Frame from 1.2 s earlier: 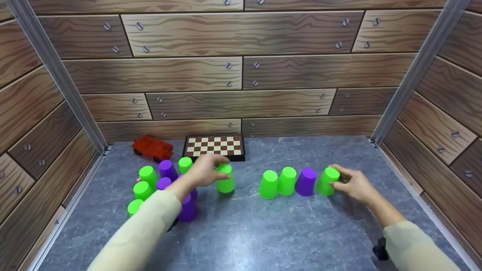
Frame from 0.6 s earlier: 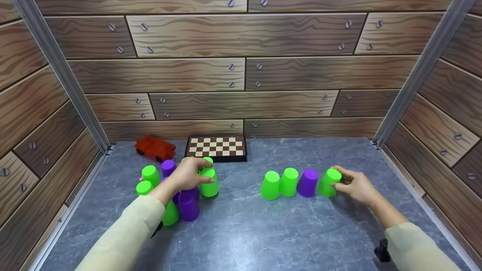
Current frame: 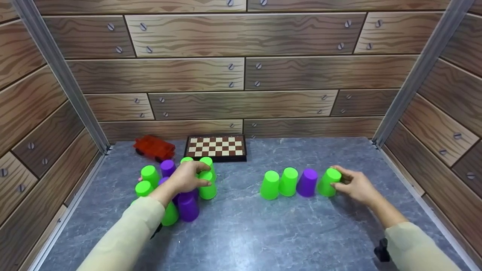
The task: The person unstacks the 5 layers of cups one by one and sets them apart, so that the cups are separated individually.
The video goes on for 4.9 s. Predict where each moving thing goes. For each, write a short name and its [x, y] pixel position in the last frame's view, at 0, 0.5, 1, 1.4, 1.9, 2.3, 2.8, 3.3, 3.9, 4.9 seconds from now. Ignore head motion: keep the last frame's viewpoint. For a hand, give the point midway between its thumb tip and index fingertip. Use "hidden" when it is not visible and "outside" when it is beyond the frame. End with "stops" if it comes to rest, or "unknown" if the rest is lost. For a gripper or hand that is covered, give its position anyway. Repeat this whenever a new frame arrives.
green plastic cup: [270, 185] [270, 185] [270, 185] [271, 186] [239, 193] [217, 200] [214, 202] [213, 201] hidden [216, 198]
left hand: [219, 179] [233, 171] [276, 175] [281, 181] [248, 187] [225, 194] [223, 195] [221, 195] [250, 172] [300, 175]

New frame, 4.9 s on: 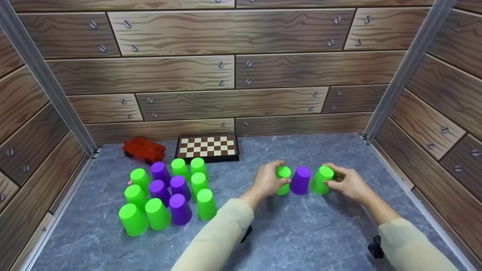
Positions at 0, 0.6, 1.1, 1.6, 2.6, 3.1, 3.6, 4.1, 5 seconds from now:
green plastic cup: [283, 180] [251, 169] [225, 168] [221, 169] stops
purple plastic cup: [300, 180] [300, 180] [300, 180] [300, 180] [300, 180] [300, 180] [300, 180] [300, 182] [249, 194]
left hand: [293, 173] [263, 164] [238, 164] [233, 165] [230, 163] [285, 157] [308, 170] [309, 177] [260, 189]

